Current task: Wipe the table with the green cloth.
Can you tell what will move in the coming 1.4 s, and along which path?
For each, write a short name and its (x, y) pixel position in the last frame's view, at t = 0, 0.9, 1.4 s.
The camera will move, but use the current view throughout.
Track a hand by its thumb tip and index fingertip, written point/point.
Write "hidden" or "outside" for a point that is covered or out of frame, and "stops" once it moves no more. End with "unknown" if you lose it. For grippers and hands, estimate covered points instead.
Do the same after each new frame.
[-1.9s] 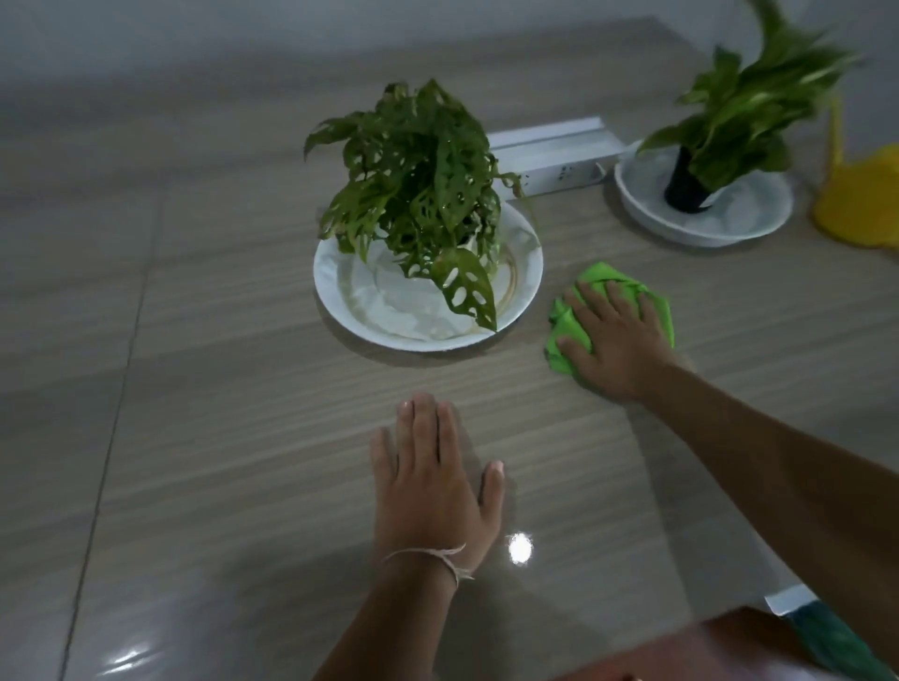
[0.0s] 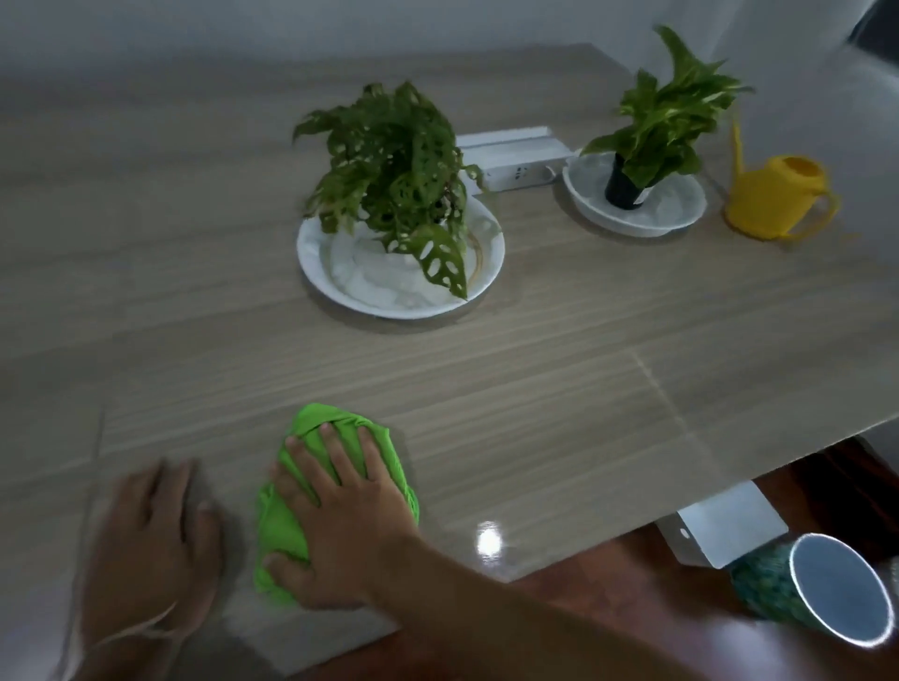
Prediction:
green cloth: (334, 498) (284, 499) (274, 487)
left hand: (201, 503)/(178, 466) (176, 516)/(167, 477) (177, 513)/(166, 474)
right hand: (277, 557)/(284, 463) (222, 566)/(232, 485) (222, 563)/(204, 478)

